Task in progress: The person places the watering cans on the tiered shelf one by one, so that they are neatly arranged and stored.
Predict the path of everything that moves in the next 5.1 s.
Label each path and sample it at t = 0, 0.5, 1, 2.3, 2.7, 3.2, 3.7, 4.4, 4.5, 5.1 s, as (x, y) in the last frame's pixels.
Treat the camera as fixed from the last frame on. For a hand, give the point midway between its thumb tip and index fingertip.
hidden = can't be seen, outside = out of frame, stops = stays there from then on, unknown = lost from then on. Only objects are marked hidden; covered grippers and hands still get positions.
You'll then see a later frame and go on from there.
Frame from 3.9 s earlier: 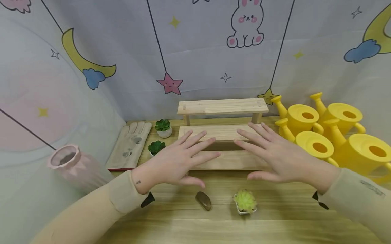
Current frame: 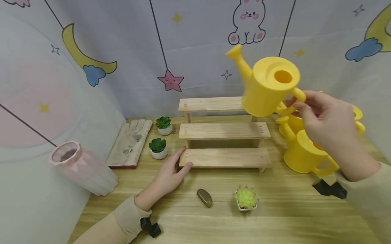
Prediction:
yellow watering can: (269, 87) (216, 89) (204, 88) (200, 87) stops
right hand: (291, 101) (233, 94) (219, 90) (225, 88) (277, 101) (337, 129) (335, 150) (323, 164) (323, 165) (327, 165)

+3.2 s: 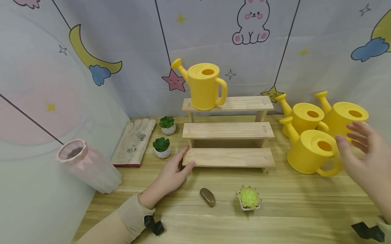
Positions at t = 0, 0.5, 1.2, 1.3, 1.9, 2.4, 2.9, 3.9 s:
yellow watering can: (312, 152) (312, 152) (312, 152) (312, 152) (314, 154) (322, 135) (308, 98) (261, 84)
right hand: (342, 129) (340, 150) (328, 165) (328, 166) (332, 165) (340, 150) (325, 114) (277, 88)

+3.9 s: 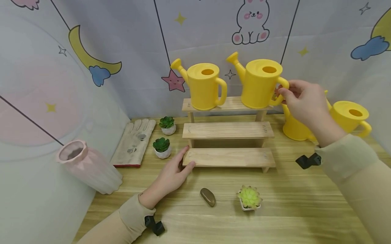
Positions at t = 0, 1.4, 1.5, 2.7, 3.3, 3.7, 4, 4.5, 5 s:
yellow watering can: (348, 119) (348, 119) (348, 119) (348, 119) (344, 120) (345, 120) (345, 121) (361, 104) (359, 73)
right hand: (277, 88) (275, 83) (279, 82) (368, 117) (366, 126) (362, 129) (362, 132) (372, 119) (375, 96)

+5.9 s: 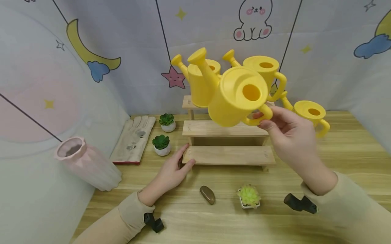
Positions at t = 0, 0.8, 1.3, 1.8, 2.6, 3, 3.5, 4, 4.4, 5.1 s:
yellow watering can: (238, 97) (205, 115) (203, 117) stops
right hand: (256, 118) (222, 125) (220, 124) (219, 125) (233, 122) (287, 111) (324, 112) (323, 121) (320, 123) (318, 126)

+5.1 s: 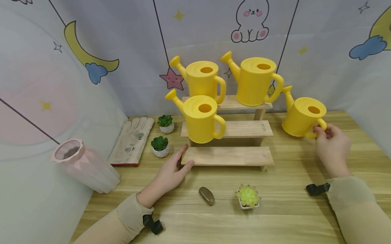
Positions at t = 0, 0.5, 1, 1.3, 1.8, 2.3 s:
yellow watering can: (303, 117) (327, 95) (324, 92) (296, 104) (270, 114) hidden
right hand: (315, 126) (334, 112) (333, 116) (308, 124) (283, 132) unknown

